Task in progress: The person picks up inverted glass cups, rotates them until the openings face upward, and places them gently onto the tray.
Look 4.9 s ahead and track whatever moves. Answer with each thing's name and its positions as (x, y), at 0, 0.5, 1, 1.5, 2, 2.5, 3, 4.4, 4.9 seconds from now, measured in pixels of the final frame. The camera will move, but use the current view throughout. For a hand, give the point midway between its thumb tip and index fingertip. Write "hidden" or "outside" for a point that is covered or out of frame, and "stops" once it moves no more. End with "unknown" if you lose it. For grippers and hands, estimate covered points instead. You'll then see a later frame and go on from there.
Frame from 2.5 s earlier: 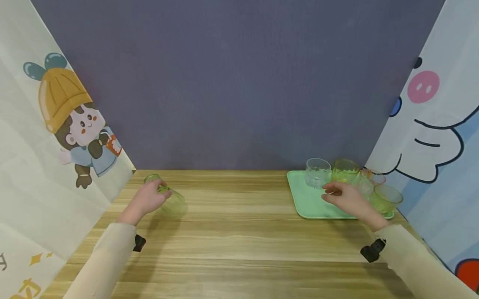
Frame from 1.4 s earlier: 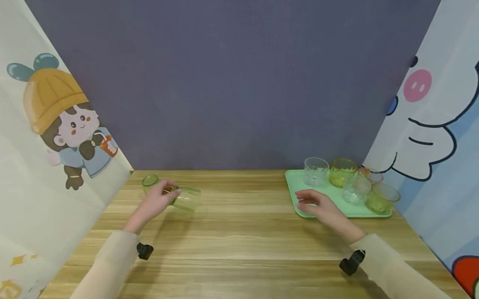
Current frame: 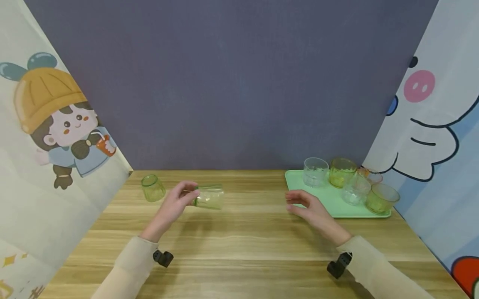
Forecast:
green glass cup: (209, 197) (211, 199) (218, 198) (223, 200) (229, 202) (236, 208) (240, 210) (251, 211) (261, 215)
left hand: (199, 189) (202, 191) (207, 191) (212, 193) (218, 195) (226, 200) (231, 203) (225, 205) (217, 203)
right hand: (289, 201) (283, 202) (279, 200) (275, 199) (268, 202) (263, 205) (259, 208) (264, 207) (270, 210)

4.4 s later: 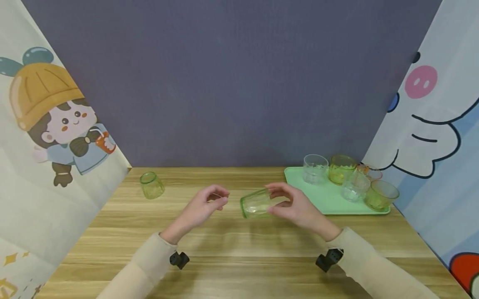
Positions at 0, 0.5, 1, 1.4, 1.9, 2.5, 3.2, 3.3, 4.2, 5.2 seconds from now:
green glass cup: (256, 203) (266, 207) (276, 209) (283, 209) (290, 207) (300, 204) (313, 195) (314, 194) (323, 169) (329, 166)
green glass cup: (151, 185) (151, 185) (151, 185) (151, 185) (151, 185) (151, 185) hidden hidden hidden (174, 176)
left hand: (230, 198) (223, 197) (214, 193) (205, 188) (191, 182) (175, 176) (167, 174) (165, 173) (162, 173) (159, 174)
right hand: (268, 199) (274, 202) (281, 204) (284, 203) (289, 202) (299, 200) (312, 191) (314, 190) (321, 168) (328, 164)

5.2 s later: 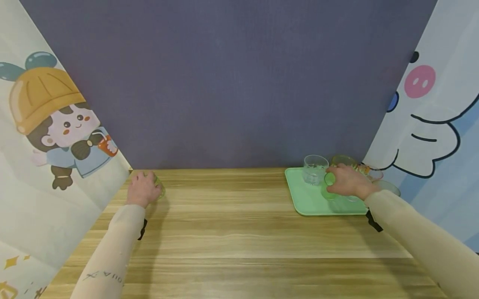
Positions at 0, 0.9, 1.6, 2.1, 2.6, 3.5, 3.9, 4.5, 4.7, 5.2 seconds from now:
green glass cup: (330, 184) (329, 183) (327, 210) (327, 210) (327, 211) stops
green glass cup: (159, 188) (158, 188) (139, 204) (138, 208) (138, 210) (146, 212) (153, 214) (164, 216) (167, 218) (172, 220)
left hand: (155, 180) (156, 179) (150, 186) (151, 191) (148, 194) (159, 194) (166, 195) (178, 196) (180, 196) (184, 197)
right hand: (330, 181) (329, 180) (331, 200) (331, 199) (316, 204) (293, 223) (287, 227) (278, 225) (275, 225) (267, 224)

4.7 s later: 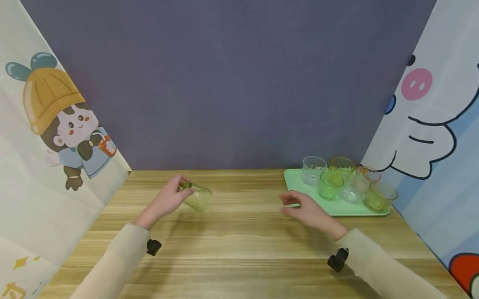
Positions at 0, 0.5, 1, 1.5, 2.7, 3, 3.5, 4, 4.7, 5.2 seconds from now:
green glass cup: (197, 197) (204, 196) (214, 196) (221, 197) (243, 206) (244, 208) (249, 211) (258, 209) (272, 214) (288, 206)
left hand: (193, 185) (198, 186) (205, 187) (211, 190) (232, 201) (234, 203) (239, 205) (249, 206) (258, 217) (262, 219)
right hand: (283, 203) (277, 203) (273, 202) (272, 202) (261, 206) (261, 206) (264, 208) (270, 205) (280, 210) (290, 203)

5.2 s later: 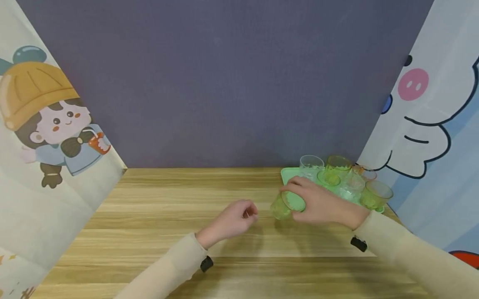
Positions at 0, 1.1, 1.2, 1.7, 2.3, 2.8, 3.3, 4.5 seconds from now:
green glass cup: (286, 205) (300, 183) (300, 182) (302, 186) (298, 196) (300, 197) stops
left hand: (260, 218) (274, 208) (276, 208) (284, 215) (289, 230) (295, 234) (295, 237) (284, 231)
right hand: (288, 202) (301, 183) (302, 182) (303, 184) (300, 192) (301, 191) (301, 192) (304, 194)

